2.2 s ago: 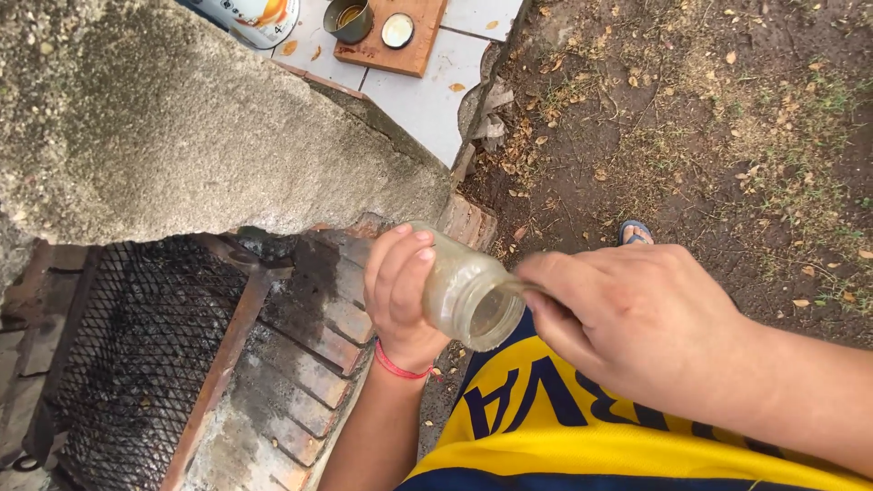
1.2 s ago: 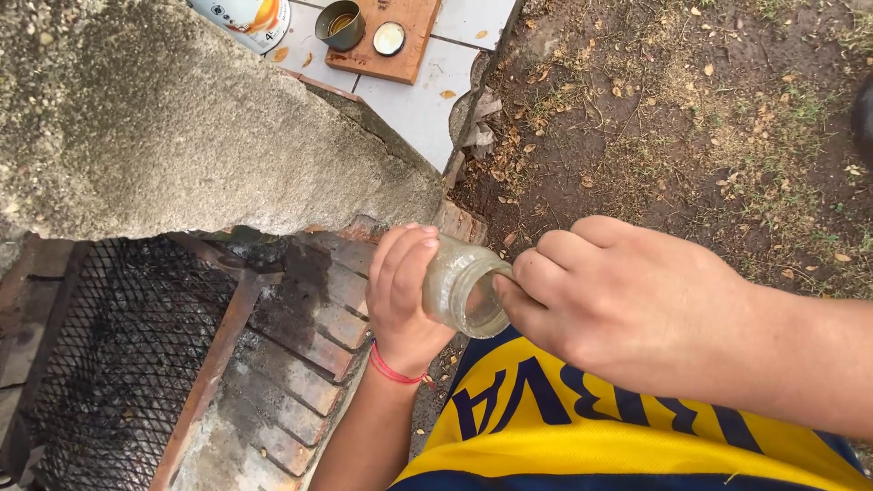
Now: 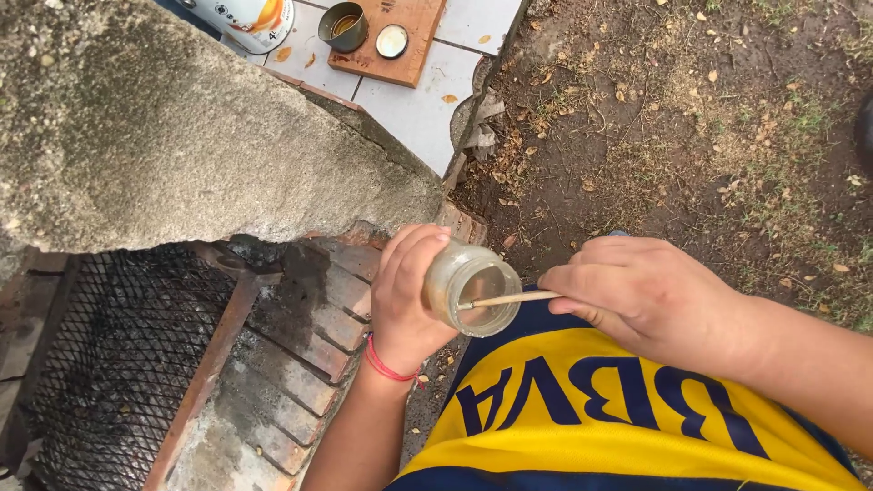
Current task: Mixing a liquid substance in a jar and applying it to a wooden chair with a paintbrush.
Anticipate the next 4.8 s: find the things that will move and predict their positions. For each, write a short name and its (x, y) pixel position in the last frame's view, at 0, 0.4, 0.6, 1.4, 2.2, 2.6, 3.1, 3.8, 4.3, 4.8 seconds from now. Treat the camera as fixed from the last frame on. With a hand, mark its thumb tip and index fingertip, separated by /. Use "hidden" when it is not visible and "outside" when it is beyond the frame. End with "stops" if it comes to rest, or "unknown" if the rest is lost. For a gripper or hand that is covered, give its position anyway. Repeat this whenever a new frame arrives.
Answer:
clear glass jar: (467, 285) (470, 277) (469, 278) (497, 305) (479, 314) (491, 317) (482, 311) (494, 317) (460, 341) (484, 312)
wooden-handled paintbrush with orange bristles: (499, 300) (513, 282) (535, 278) (562, 293) (537, 302) (553, 307) (557, 319) (567, 309) (490, 372) (524, 335)
left hand: (489, 285)/(444, 243) (491, 287)/(448, 236) (487, 280)/(436, 239) (509, 311)/(461, 259) (496, 339)/(440, 273) (498, 318)/(449, 276) (495, 322)/(432, 268) (499, 315)/(440, 280) (492, 332)/(421, 293) (476, 287)/(451, 259)
right hand: (555, 312)/(542, 284) (583, 298)/(550, 250) (579, 281)/(557, 280) (598, 288)/(586, 293) (603, 325)/(563, 306) (582, 312)/(585, 328) (599, 330)/(602, 334) (602, 336)/(607, 315) (566, 429)/(528, 353) (579, 409)/(534, 351)

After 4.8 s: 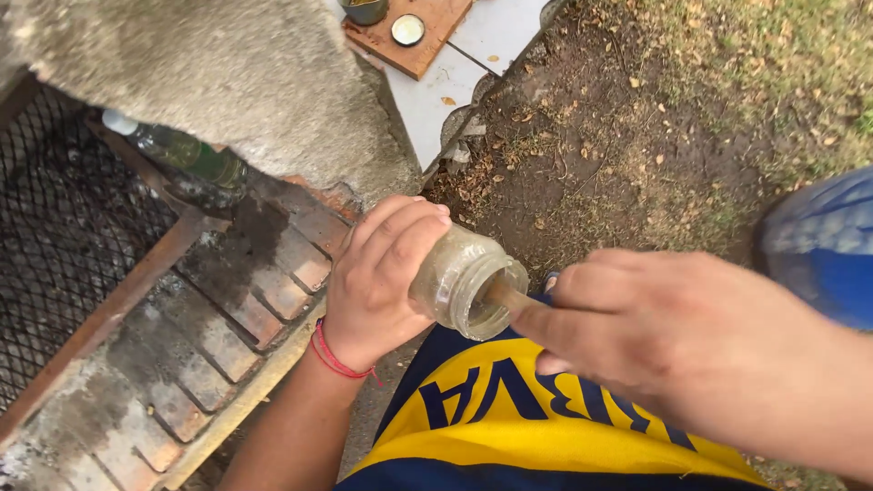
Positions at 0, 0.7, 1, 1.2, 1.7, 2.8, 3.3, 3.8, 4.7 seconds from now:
clear glass jar: (464, 280) (719, 154) (828, 114) (854, 103) (861, 91) outside outside outside outside
wooden-handled paintbrush with orange bristles: (507, 296) (773, 157) outside outside outside outside outside outside outside
left hand: (458, 258)/(448, 220) (703, 144)/(717, 104) (832, 127)/(821, 56) (862, 124)/(850, 48) (868, 115)/(854, 41) outside outside outside outside
right hand: (544, 368)/(513, 312) (832, 204)/(817, 202) outside outside outside outside outside outside outside

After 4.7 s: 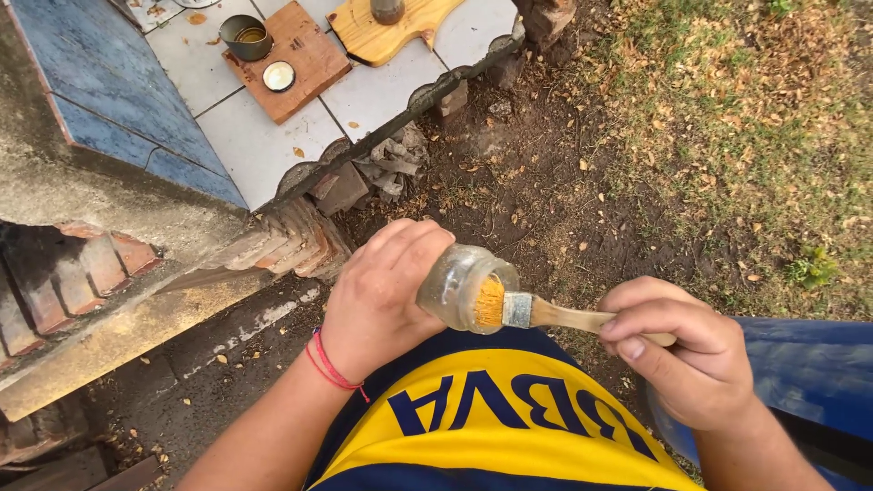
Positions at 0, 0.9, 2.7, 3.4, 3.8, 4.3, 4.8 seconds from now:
clear glass jar: (465, 288) (448, 266) hidden outside outside outside outside
wooden-handled paintbrush with orange bristles: (562, 316) (528, 273) hidden outside outside outside hidden
left hand: (475, 298)/(456, 247) (454, 296)/(433, 227) unknown
right hand: (621, 344)/(604, 336) (557, 294)/(552, 276) outside outside outside outside unknown

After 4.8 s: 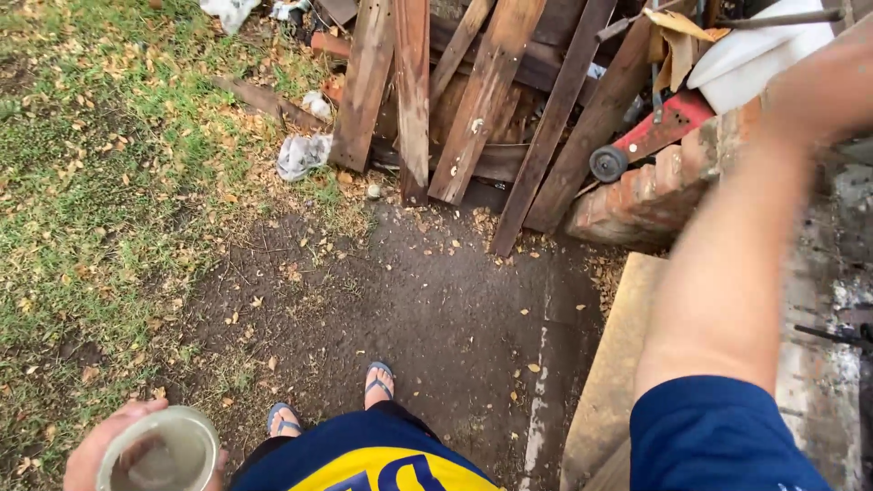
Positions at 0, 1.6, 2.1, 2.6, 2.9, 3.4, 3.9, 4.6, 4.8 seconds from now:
clear glass jar: (158, 456) (134, 490) (108, 490) (108, 474) (147, 398) (250, 392) (333, 387) outside outside
wooden-handled paintbrush with orange bristles: hidden hidden hidden (589, 278) (558, 444) outside outside outside outside
left hand: (214, 458)/(151, 410) (216, 470)/(121, 427) (191, 466)/(117, 427) (199, 458)/(118, 409) (222, 408)/(144, 342) unknown

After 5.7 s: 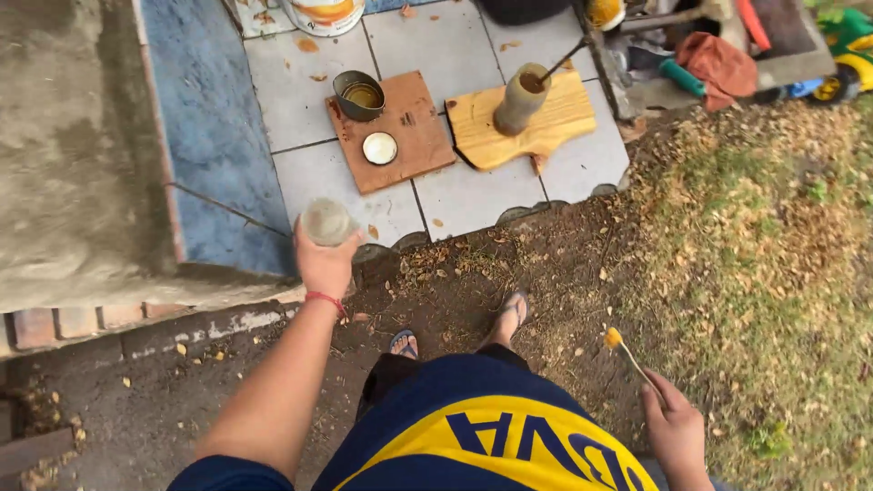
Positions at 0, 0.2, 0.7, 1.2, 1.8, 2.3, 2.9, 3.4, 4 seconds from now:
clear glass jar: (326, 224) (320, 203) (308, 194) stops
wooden-handled paintbrush with orange bristles: (633, 361) (617, 264) (470, 137) (434, 129) (398, 79) (411, 94) (438, 138) (404, 83) (419, 111)
left hand: (364, 233)/(308, 214) (356, 206)/(299, 203) (347, 198)/(281, 195) (433, 210)/(419, 170) (417, 199)/(419, 169) (415, 191)/(418, 172) (413, 190)/(417, 172) (417, 202)/(418, 170) (418, 201)/(420, 171)
right hand: (646, 388)/(644, 373) (637, 290)/(629, 272) (486, 149)/(479, 142) (443, 136)/(448, 137) (406, 69)/(415, 82) (415, 85)/(416, 88) (451, 143)/(447, 138) (433, 84)/(418, 89) (438, 95)/(443, 106)

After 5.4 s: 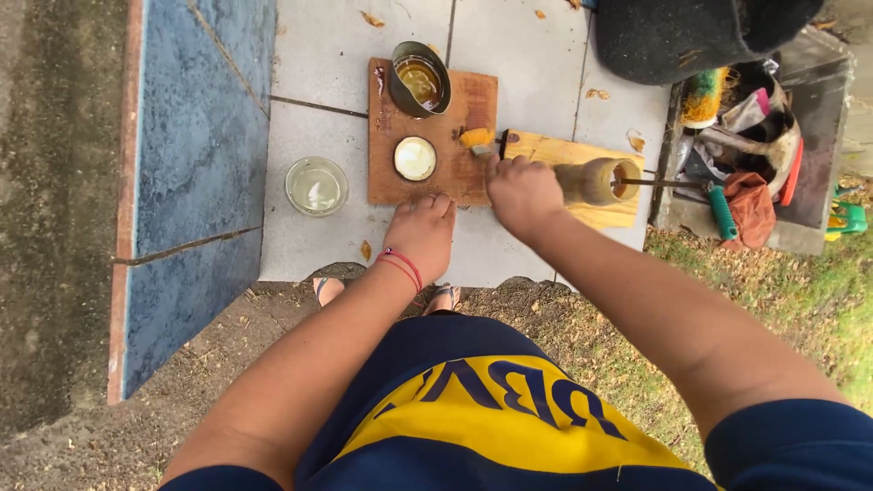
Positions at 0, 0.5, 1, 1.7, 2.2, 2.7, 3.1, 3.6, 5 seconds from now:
wooden-handled paintbrush with orange bristles: (487, 153) (485, 187) (488, 220) (474, 215) (485, 213) (530, 244) (607, 306) (645, 348) (659, 397)
left hand: (438, 233)/(451, 206) (441, 245)/(449, 205) (442, 255)/(448, 208) (480, 223)/(493, 242) (480, 219)/(486, 242) (530, 259)/(512, 249) (607, 325)/(585, 304) (647, 368)/(624, 347) (680, 431)/(632, 385)
right hand: (502, 183)/(498, 166) (501, 204)/(491, 207) (505, 230)/(490, 237) (470, 261)/(460, 284) (509, 290)/(500, 260) (552, 272)/(580, 211) (664, 336)/(698, 243) (693, 399)/(775, 308) outside/(858, 453)

